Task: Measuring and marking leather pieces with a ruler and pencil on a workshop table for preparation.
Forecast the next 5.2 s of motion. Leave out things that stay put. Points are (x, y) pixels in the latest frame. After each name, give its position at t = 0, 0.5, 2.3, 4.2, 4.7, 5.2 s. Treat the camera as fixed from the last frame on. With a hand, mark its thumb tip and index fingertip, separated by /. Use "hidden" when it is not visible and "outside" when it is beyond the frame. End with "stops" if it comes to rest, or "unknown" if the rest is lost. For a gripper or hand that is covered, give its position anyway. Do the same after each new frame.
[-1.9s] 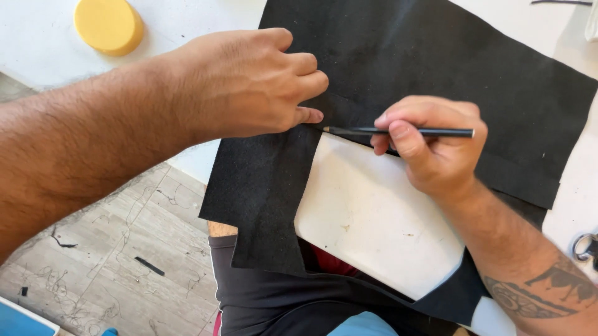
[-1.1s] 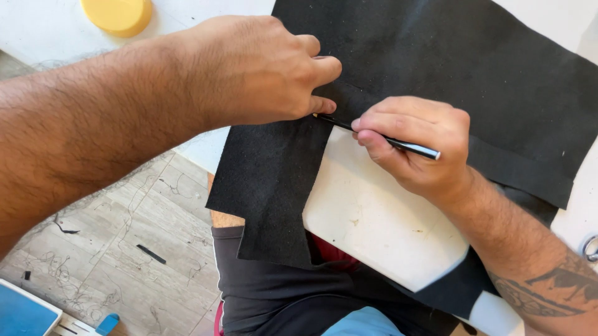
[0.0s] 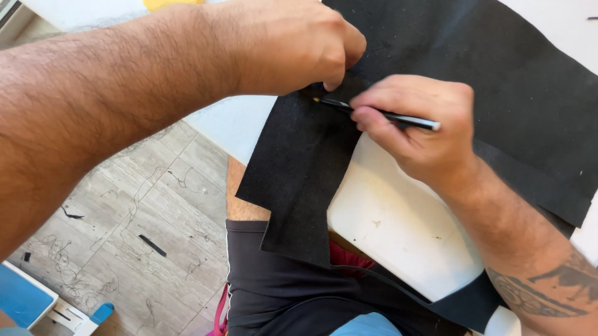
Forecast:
black pen: (377, 113) (346, 109) outside outside outside outside
large black leather panel with cutout: (458, 65) (458, 65) (458, 65) (458, 65) (458, 88) (422, 97)
long black leather strip: (495, 166) (471, 155) hidden hidden hidden outside
right hand: (354, 103)/(355, 108) (327, 106)/(329, 102) outside outside outside outside

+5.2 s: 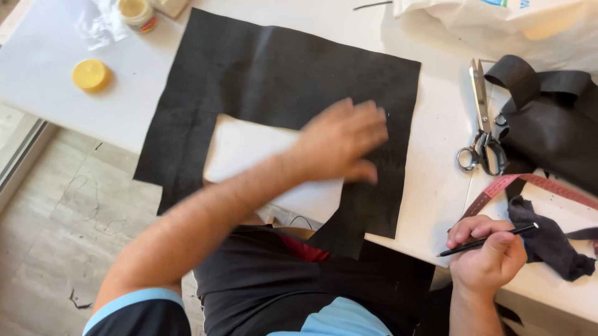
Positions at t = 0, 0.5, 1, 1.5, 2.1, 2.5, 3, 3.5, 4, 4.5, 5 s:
black pen: (488, 240) (485, 233) (483, 234) (494, 244) (400, 264) (368, 251) (288, 244) (407, 219) (367, 196) (370, 192) (365, 201)
large black leather panel with cutout: (285, 93) (285, 93) (285, 93) (285, 93) (286, 93) (289, 53) (300, 38) (330, 87) (345, 114) (352, 122) (367, 129)
steel ruler: hidden hidden outside (273, 114) (388, 174) (362, 201) (302, 193) (262, 217) (256, 209) (246, 198) (233, 165)
left hand: (374, 178)/(384, 132) outside outside (262, 190)/(267, 171) (357, 174)/(371, 151) (339, 148)/(341, 102) (341, 125)/(345, 104) (319, 182)/(334, 153) (306, 180)/(323, 172) (321, 182)/(322, 172) (312, 173)/(317, 166)
right hand: (509, 236)/(475, 236) (498, 229)/(467, 233) (496, 230)/(467, 232) (519, 237)/(480, 241) (375, 264)/(371, 270) (341, 251)/(341, 253) (267, 250)/(277, 258) (393, 223)/(375, 226) (362, 181)/(360, 177) (366, 177)/(363, 177) (363, 183)/(364, 186)

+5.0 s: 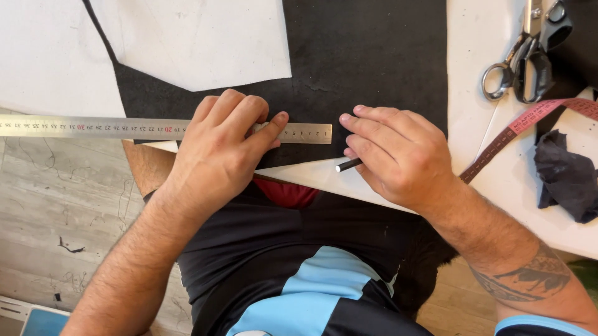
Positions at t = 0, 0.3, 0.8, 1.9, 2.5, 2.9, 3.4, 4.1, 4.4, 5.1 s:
black pen: (352, 163) (347, 163) (340, 152) (343, 150) (345, 151) (345, 150) (346, 150) (346, 151) (349, 154) (349, 156)
steel ruler: (149, 129) (154, 128) (154, 138) (148, 158) (151, 158) (160, 157) (162, 157) (159, 159) (167, 157) (160, 155)
left hand: (277, 126)/(282, 115) (278, 125)/(285, 115) (281, 132)/(273, 118) (235, 147)/(231, 132) (238, 147)/(231, 131) (146, 177)/(69, 107) (136, 159)/(69, 100) (294, 149)/(284, 135) (304, 133)/(288, 128) (305, 138)/(287, 126)
right hand: (350, 137)/(351, 141) (328, 142)/(339, 131) (331, 124)/(330, 122) (330, 125)/(334, 121) (338, 123)/(339, 122) (339, 125)/(340, 121) (343, 126)/(342, 123) (336, 126)/(340, 123) (334, 125)/(343, 124) (332, 130)/(342, 130)

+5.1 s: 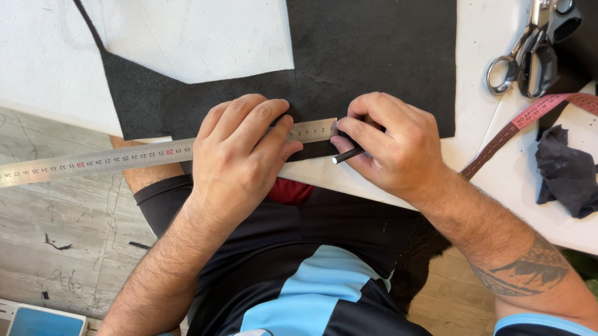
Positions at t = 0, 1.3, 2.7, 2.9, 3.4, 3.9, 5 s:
black pen: (351, 154) (479, 137) (369, 85) (365, 87) (365, 83) (415, 40) (409, 94)
large black leather panel with cutout: (363, 45) (363, 45) (363, 45) (363, 45) (363, 45) (363, 45) (367, 3)
steel ruler: (151, 154) (151, 151) (154, 152) (154, 153) (151, 153) (155, 156) (113, 68)
left hand: (307, 135)/(287, 123) (285, 115)/(298, 136) (306, 129)/(307, 136) (305, 130)/(308, 136) (306, 130)/(309, 135) (310, 136)/(286, 114) (289, 53)/(263, 43)
right hand: (334, 127)/(345, 127) (541, 151)/(454, 105) (340, 95)/(345, 101) (338, 102)/(344, 110) (338, 101)/(345, 107) (386, 43)/(376, 60) (394, 94)/(378, 112)

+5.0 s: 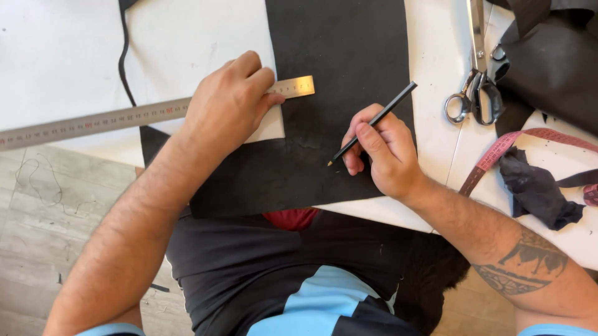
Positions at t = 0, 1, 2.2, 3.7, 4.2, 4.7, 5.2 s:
black pen: (372, 123) (375, 125) (327, 118) (388, 63) (331, 35) (325, 38) (327, 37)
large black leather panel with cutout: (332, 61) (287, 35) stops
steel ruler: (145, 115) (150, 106) stops
left hand: (280, 97)/(259, 91) (266, 100)/(263, 79) (264, 107)/(263, 81) (271, 91)/(273, 91) stops
right hand: (359, 123)/(350, 138) (359, 129)/(353, 137) (314, 116)/(316, 114) (361, 61)/(349, 70) (310, 34)/(314, 63) (301, 44)/(309, 68) (304, 37)/(309, 64)

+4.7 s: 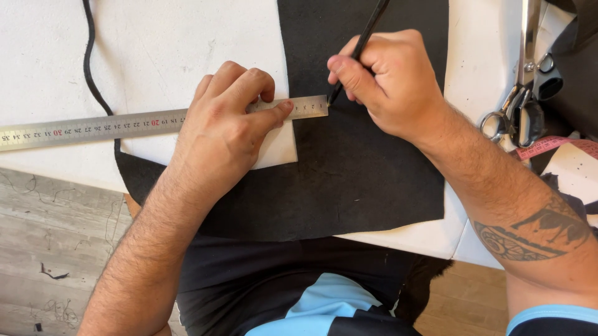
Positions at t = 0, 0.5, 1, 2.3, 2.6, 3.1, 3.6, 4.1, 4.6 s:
black pen: (360, 49) (362, 48) (416, 39) (380, 209) (380, 211) (381, 213) (384, 203) (320, 91) (325, 91)
steel ruler: (138, 125) (139, 125) (139, 127) (106, 62) (105, 65) (110, 67) (115, 77) (100, 76) (106, 78)
left hand: (286, 107)/(287, 109) (284, 107)/(286, 109) (281, 108)/(288, 106) (258, 54)/(259, 28) (261, 59)/(259, 33) (265, 57)/(262, 41) (266, 56)/(262, 55) (258, 71)/(259, 38) (128, 162)/(130, 144)
right hand: (330, 56)/(335, 82) (334, 47)/(335, 78) (394, 38)/(368, 59) (369, 217)/(344, 221) (367, 219)/(343, 222) (366, 219)/(343, 224) (372, 210)/(343, 202) (312, 98)/(301, 91) (313, 93)/(307, 94)

